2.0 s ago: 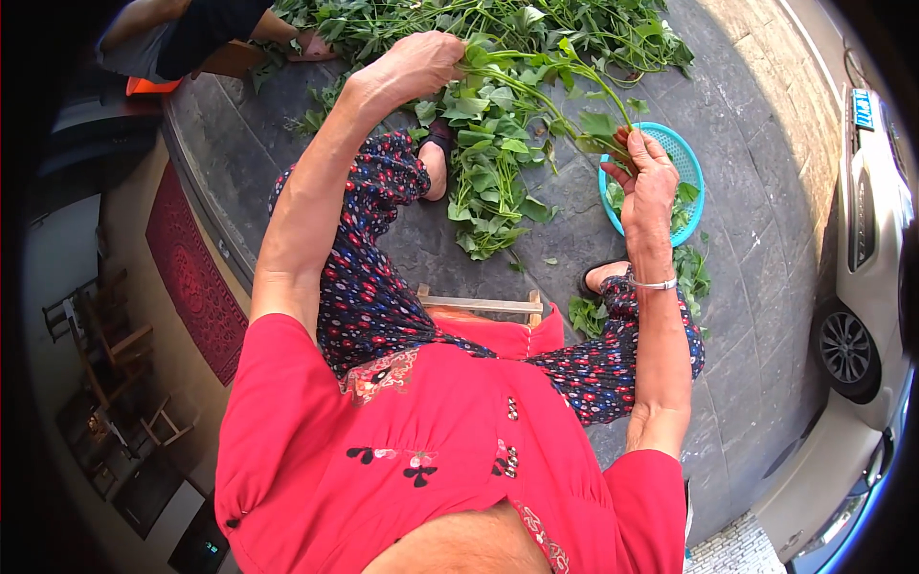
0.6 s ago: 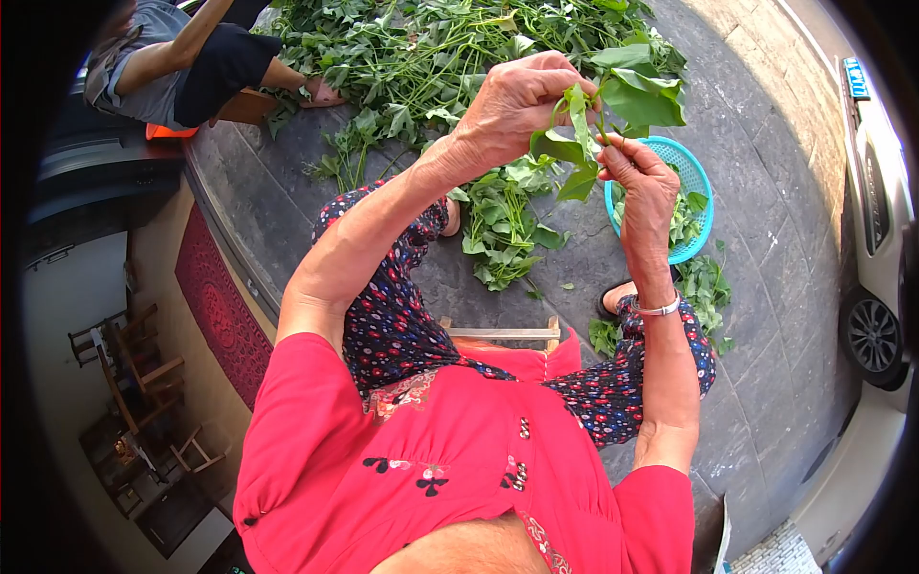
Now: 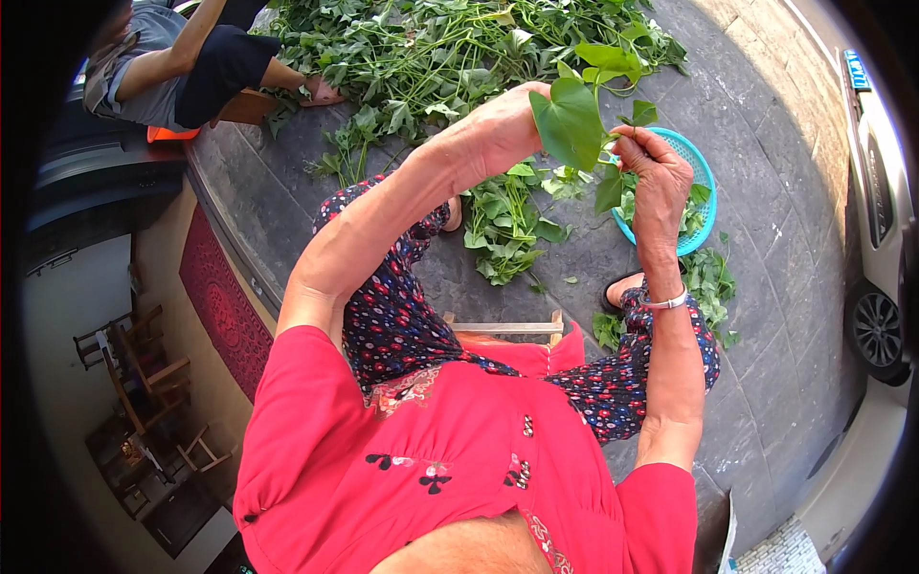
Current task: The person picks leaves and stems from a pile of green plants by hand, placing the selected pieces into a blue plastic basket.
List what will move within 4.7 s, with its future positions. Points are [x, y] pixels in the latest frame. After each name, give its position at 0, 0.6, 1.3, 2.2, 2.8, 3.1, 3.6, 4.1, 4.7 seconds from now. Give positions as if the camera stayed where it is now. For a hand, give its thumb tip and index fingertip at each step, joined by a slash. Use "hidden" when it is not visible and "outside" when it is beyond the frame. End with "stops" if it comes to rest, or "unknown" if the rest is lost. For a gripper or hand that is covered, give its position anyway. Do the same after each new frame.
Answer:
leafy green vine sprig: [596, 115] [669, 129] [673, 119] [701, 146] [716, 157] [597, 198] [683, 140] [821, 188] hidden
left hand: [583, 113]/[591, 120] [565, 46]/[569, 47] [663, 120]/[676, 117] [665, 155]/[672, 154] [701, 209]/[694, 214] [710, 161]/[715, 148] [633, 186]/[647, 215] [569, 158]/[570, 149] [588, 128]/[597, 150]
right hand: [621, 139]/[616, 130] [668, 149]/[651, 142] [679, 163]/[679, 151] [711, 153]/[702, 143] [708, 158]/[700, 152] [604, 193]/[597, 192] [698, 154]/[691, 147] [808, 210]/[806, 197] [751, 223]/[753, 205]

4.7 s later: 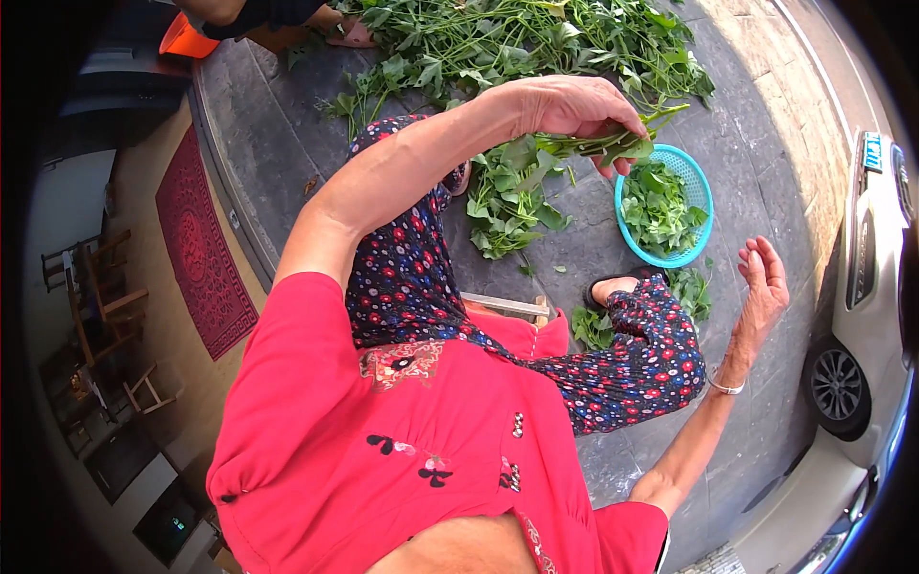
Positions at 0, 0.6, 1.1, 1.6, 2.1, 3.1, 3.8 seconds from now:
leafy green vine sprig: [596, 143] [639, 174] [658, 152] [669, 149] [664, 135] [669, 142] [789, 260]
left hand: [646, 129]/[644, 151] [649, 135]/[647, 151] [674, 143]/[681, 139] [672, 135]/[675, 130] [675, 113]/[677, 120] [672, 131]/[682, 127] [671, 194]/[683, 187]
right hand: [755, 254]/[759, 239] [682, 167]/[675, 158] [668, 161]/[660, 161] [680, 156]/[666, 152] [692, 157]/[677, 146] [662, 160]/[654, 163] [777, 285]/[779, 251]

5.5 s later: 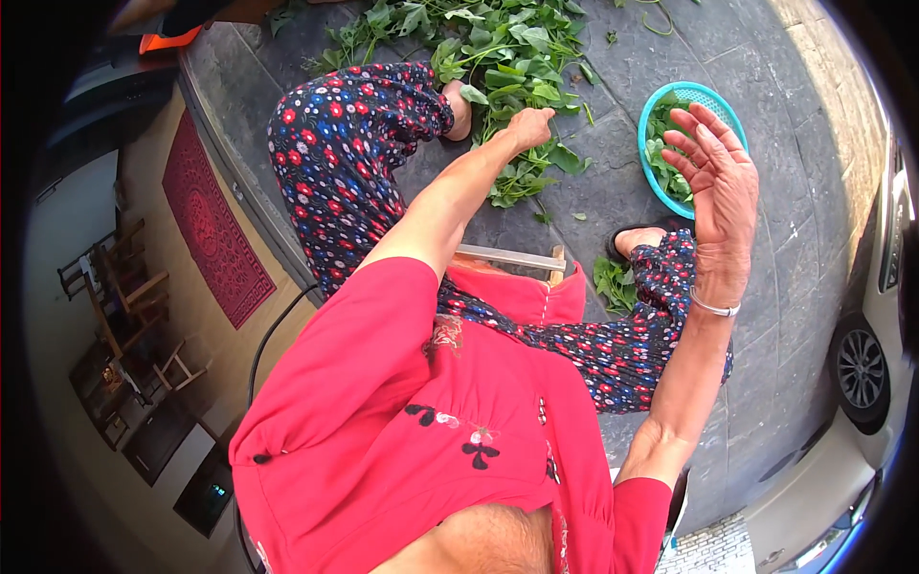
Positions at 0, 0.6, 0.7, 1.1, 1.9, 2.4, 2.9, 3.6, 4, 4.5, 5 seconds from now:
broad-leaved green sprig: hidden [583, 77] [598, 61] [677, 91] [709, 102] [710, 90] [710, 82] [706, 74] [705, 55] [700, 99] [719, 150]
left hand: [546, 123]/[555, 117] [552, 95]/[558, 76] [574, 90]/[581, 75] [638, 80]/[654, 83] [691, 83]/[697, 85] [687, 71]/[694, 68] [693, 66]/[709, 56] [683, 58]/[700, 52] [698, 45]/[706, 42] [670, 74]/[708, 84] [706, 117]/[731, 126]
right hand: [705, 121]/[692, 104] [670, 112]/[654, 100] [651, 116]/[638, 106] [669, 97]/[674, 83] [729, 108]/[724, 91] [721, 89]/[711, 76] [711, 101]/[715, 82] [718, 92]/[702, 79] [715, 90]/[699, 78] [713, 94]/[710, 90] [863, 248]/[862, 235]

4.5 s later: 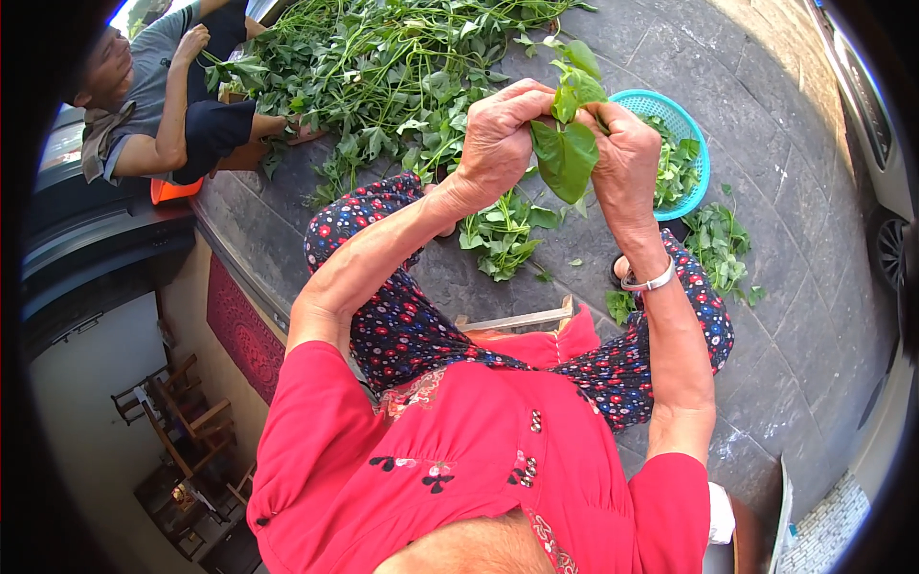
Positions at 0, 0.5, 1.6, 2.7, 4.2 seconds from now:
broad-leaved green sprig: [570, 122] [637, 146] [670, 180] hidden hidden
left hand: [536, 119]/[565, 107] [612, 125]/[637, 119] [670, 197]/[674, 198] [532, 226]/[529, 227] [452, 45]/[455, 35]
right hand: [579, 110]/[580, 107] [796, 138]/[790, 127] [820, 165]/[812, 150] [748, 262]/[747, 258] [536, 154]/[530, 155]

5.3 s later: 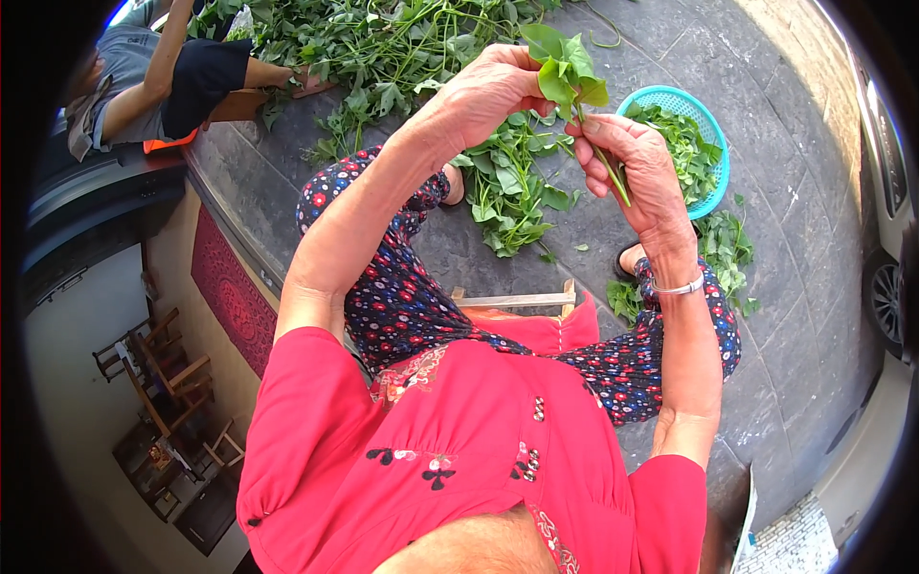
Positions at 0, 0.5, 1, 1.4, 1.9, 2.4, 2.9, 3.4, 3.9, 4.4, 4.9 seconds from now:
leafy green shoot: [572, 86] [576, 63] hidden hidden hidden hidden hidden hidden hidden hidden hidden
small sprig with yellow leaf: hidden [597, 144] [587, 143] [584, 143] [618, 112] [700, 126] [733, 151] [706, 146] [626, 182] [647, 168] [708, 171]
long-stalked green sprig: hidden hidden hidden hidden hidden hidden hidden hidden [536, 188] [595, 174] [573, 166]
left hand: [569, 85]/[577, 84] [580, 75]/[592, 76] [632, 123]/[638, 119] [571, 144]/[571, 139] [611, 123]/[612, 133] [624, 126]/[625, 130] [591, 141]/[591, 142] [520, 201]/[520, 200] [587, 136]/[586, 154] [616, 124]/[627, 145] [605, 123]/[606, 138]
right hand: [595, 119]/[574, 133] [665, 104]/[654, 99] [781, 143]/[766, 124] [802, 175]/[792, 199] [673, 107]/[678, 105] [737, 110]/[721, 101] [758, 121]/[742, 108] [718, 94]/[708, 89] [611, 117]/[609, 115] [649, 104]/[646, 113] [649, 96]/[654, 96]

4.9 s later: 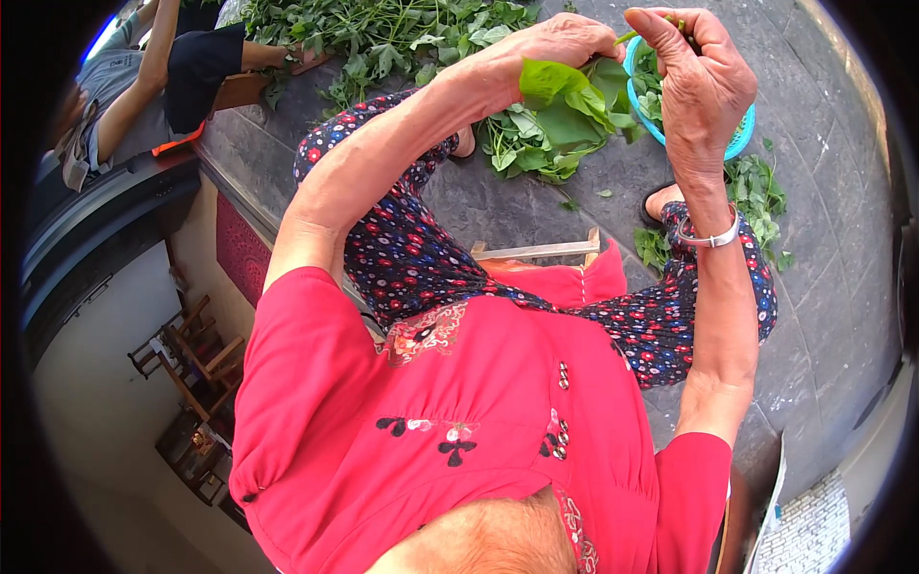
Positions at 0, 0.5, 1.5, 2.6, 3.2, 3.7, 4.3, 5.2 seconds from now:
small sprig with yellow leaf: [728, 98] [802, 108] hidden hidden hidden hidden hidden hidden
small leafy green sprig: hidden hidden [618, 12] outside outside outside outside hidden
left hand: [606, 52]/[611, 68] [629, 102]/[633, 104] [600, 16]/outside [614, 2]/[621, 5] [620, 16]/[631, 13] [608, 5]/[615, 7] [627, 32]/[636, 38] [580, 159]/[582, 158]
right hand: [644, 11]/[652, 14] [840, 79]/[815, 67] [618, 48]/[615, 46] [630, 35]/[630, 26] [641, 29]/[637, 33] [704, 10]/outside [705, 10]/outside [834, 72]/[824, 64]

